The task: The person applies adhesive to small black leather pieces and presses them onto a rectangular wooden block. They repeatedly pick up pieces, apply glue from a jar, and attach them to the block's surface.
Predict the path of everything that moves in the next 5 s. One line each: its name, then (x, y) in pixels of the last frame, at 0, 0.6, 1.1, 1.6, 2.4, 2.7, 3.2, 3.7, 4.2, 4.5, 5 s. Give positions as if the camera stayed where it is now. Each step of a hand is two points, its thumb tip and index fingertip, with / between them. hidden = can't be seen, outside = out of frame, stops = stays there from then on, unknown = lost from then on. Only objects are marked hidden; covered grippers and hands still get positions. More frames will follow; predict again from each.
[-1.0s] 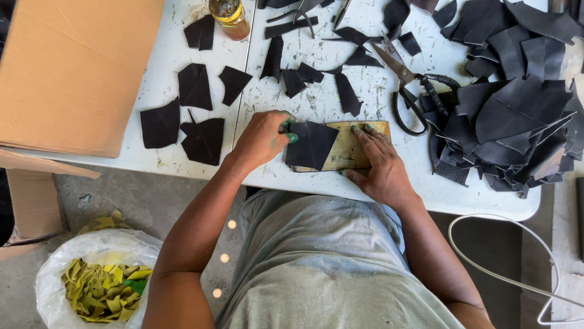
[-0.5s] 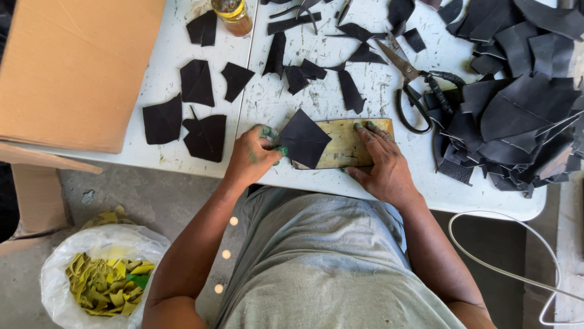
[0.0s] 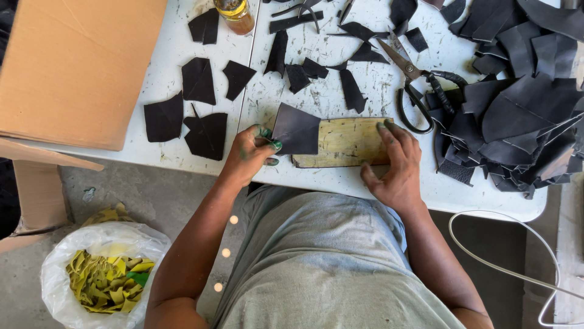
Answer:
black leather pentagonal piece: (296, 131) (356, 152) (353, 149) (357, 152) (364, 148) (364, 148) (364, 148) (364, 148) (364, 148) (356, 152) (359, 153)
narrow black leather strip: (352, 90) (352, 90) (352, 90) (352, 90) (352, 90) (352, 90) (352, 90) (352, 90) (352, 90) (344, 90) (389, 97)
rectangular wooden block: (342, 143) (325, 141) stops
left hand: (277, 146)/(276, 140) (332, 159)/(326, 161) (312, 152)/(321, 132) (309, 162)/(328, 151) (311, 146)/(315, 135) (269, 115)/(281, 56) (210, 90)/(208, 26) (137, 127)/(161, 66) (180, 74)/(186, 33) (336, 164)/(350, 150) (336, 180)/(353, 161)
right hand: (367, 167)/(381, 125) (402, 152)/(415, 123) (405, 153)/(417, 131) (379, 180)/(387, 149) (406, 167)/(408, 166) (321, 215)/(311, 158) (258, 168)/(256, 88) (239, 214)/(222, 147) (296, 168)/(289, 145) (350, 102)/(360, 82) (389, 108)/(385, 89)

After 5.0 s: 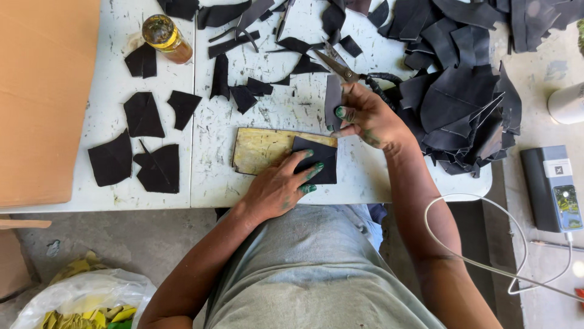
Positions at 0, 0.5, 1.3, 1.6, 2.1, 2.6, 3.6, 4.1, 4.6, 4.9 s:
black leather pentagonal piece: (316, 161) (314, 161) (315, 160) (313, 161) (312, 160) (312, 160) (299, 148) (277, 120) (269, 126) (277, 137)
narrow black leather strip: (333, 103) (338, 111) (319, 118) (315, 133) (316, 135) (317, 134) (324, 119) (318, 104) (308, 123) (317, 136)
left hand: (301, 191)/(314, 169) (304, 190)/(315, 169) (302, 189)/(305, 165) (313, 206)/(315, 166) (313, 207)/(314, 166) (254, 144)/(253, 116) (270, 185)/(269, 149) (277, 144)/(277, 119) (285, 149)/(268, 113) (278, 169)/(280, 130)
right hand: (337, 113)/(330, 95) (344, 118)/(337, 103) (337, 118)/(327, 109) (326, 128)/(320, 120) (329, 131)/(323, 121) (329, 132)/(323, 122) (316, 142)/(317, 120) (323, 128)/(319, 118) (322, 131)/(311, 125) (316, 148)/(309, 138)

